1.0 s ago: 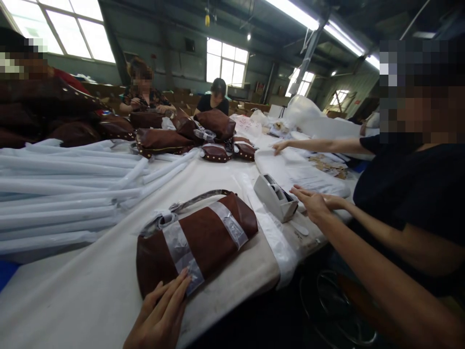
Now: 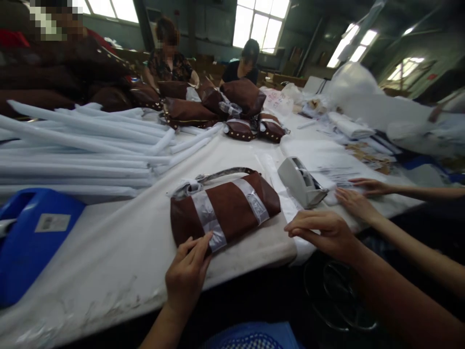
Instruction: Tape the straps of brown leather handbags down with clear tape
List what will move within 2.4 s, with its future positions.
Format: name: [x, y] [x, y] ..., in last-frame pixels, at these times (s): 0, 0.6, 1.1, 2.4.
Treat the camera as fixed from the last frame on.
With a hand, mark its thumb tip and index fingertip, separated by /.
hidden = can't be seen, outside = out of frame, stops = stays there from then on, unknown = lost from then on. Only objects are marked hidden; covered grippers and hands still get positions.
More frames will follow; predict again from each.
left hand: [206, 248]/[210, 233] [205, 250]/[207, 233] [207, 246]/[213, 240] [232, 219]/[232, 200]
right hand: [295, 233]/[288, 232] [214, 230]/[217, 226] [212, 232]/[213, 219] [251, 204]/[250, 189]

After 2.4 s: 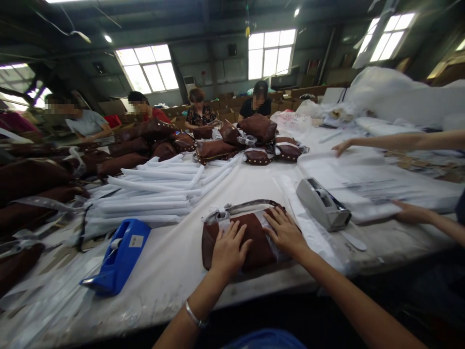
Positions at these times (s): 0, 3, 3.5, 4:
brown handbag with white wrapping bands: [247, 239] [300, 134] stops
brown leather handbag: [258, 128] [258, 128] [257, 129] [252, 161]
right hand: [266, 227]/[265, 212] [252, 146]/[256, 137] [255, 143]/[255, 142] [256, 100]/[251, 114]

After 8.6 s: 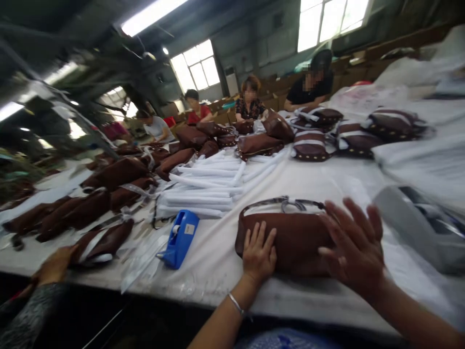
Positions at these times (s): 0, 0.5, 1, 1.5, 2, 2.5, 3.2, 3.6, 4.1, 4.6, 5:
brown leather handbag: [289, 240] [290, 241] [281, 238] [283, 237] [283, 235] [282, 238] [283, 236] [285, 234] [280, 223] [273, 245] [271, 237]
left hand: [274, 249]/[276, 232] [264, 233]/[262, 213] [273, 241]/[275, 223] [279, 250]/[280, 230] [280, 247]/[275, 223] [268, 256]/[257, 233] [268, 256]/[258, 234] [267, 254]/[257, 232] [254, 254]/[250, 236] [253, 296]/[260, 286] [249, 263]/[256, 247]
right hand: [306, 247]/[308, 224] [295, 253]/[287, 232] [288, 249]/[293, 218] [303, 227]/[310, 200] [308, 213]/[310, 187] [276, 224]/[276, 200] [275, 250]/[265, 236] [325, 268]/[322, 284] [305, 237]/[294, 228] [291, 268]/[269, 259] [316, 247]/[300, 233]

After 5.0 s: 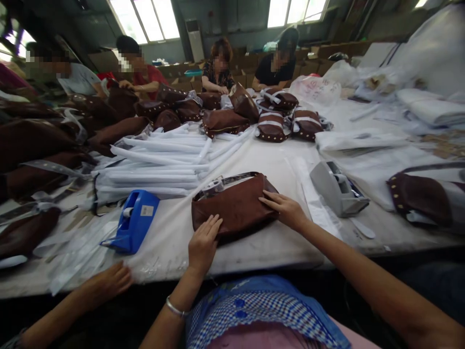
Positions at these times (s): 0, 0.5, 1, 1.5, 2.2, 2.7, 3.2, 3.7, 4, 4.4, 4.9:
white foam roll: hidden hidden hidden hidden hidden hidden [166, 163] [218, 146] [253, 263] [248, 233] [239, 284]
left hand: [214, 231]/[221, 217] [207, 233]/[216, 227] [208, 237]/[222, 223] [228, 212]/[220, 196] [229, 218]/[223, 201] [232, 226]/[228, 208] [230, 226]/[226, 207] [231, 226]/[230, 209] [221, 233]/[234, 214] [220, 230]/[235, 215] [221, 232]/[237, 220]
right hand: [270, 210]/[259, 200] [272, 223]/[258, 219] [241, 215]/[240, 195] [241, 213]/[244, 192] [250, 215]/[251, 196] [235, 211]/[228, 200] [200, 171]/[199, 164] [253, 163]/[253, 169] [303, 245]/[296, 233] [278, 231]/[273, 225] [271, 232]/[266, 223]

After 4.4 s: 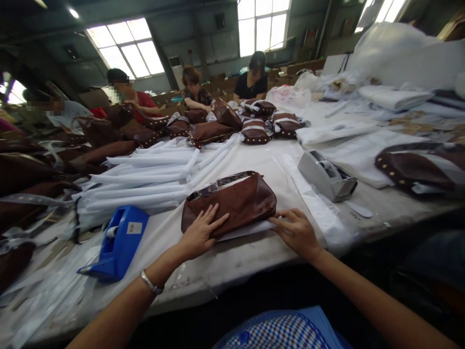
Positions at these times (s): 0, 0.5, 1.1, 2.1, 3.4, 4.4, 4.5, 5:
brown leather handbag: [229, 206] [228, 206] [229, 207] [229, 205] [236, 218] [246, 213] stops
white foam roll: [243, 231] [234, 292] stops
left hand: [215, 235]/[228, 215] [216, 238]/[230, 220] [237, 230]/[250, 215] [255, 210]/[255, 205] [261, 245]/[262, 242] [216, 237]/[226, 222] [212, 238]/[221, 221] [218, 241]/[228, 218]
right hand: [275, 225]/[268, 220] [267, 226]/[259, 215] [276, 224]/[263, 215] [268, 210]/[265, 200] [272, 247]/[269, 233] [287, 218]/[275, 207] [286, 219]/[273, 212] [283, 220]/[268, 216]

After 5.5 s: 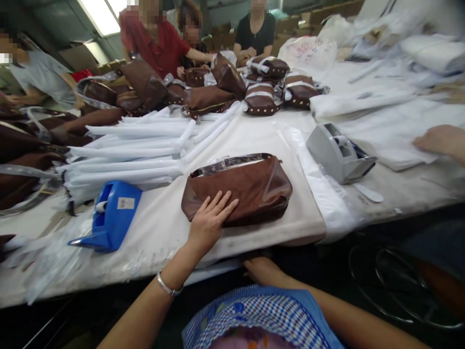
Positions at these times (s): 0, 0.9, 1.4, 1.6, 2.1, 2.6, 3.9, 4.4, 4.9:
brown leather handbag: [237, 194] [236, 188] [232, 191] [233, 190] [232, 191] [232, 189] [228, 188] [227, 185] [226, 182]
white foam roll: [233, 252] [251, 219] [250, 215] [251, 217] hidden hidden [291, 195] [291, 192] [290, 189]
left hand: [217, 217]/[237, 201] [231, 226]/[240, 205] [230, 223]/[239, 206] [227, 222]/[240, 209] [227, 219]/[239, 208] [229, 220]/[240, 210] [252, 207]/[260, 197] unknown

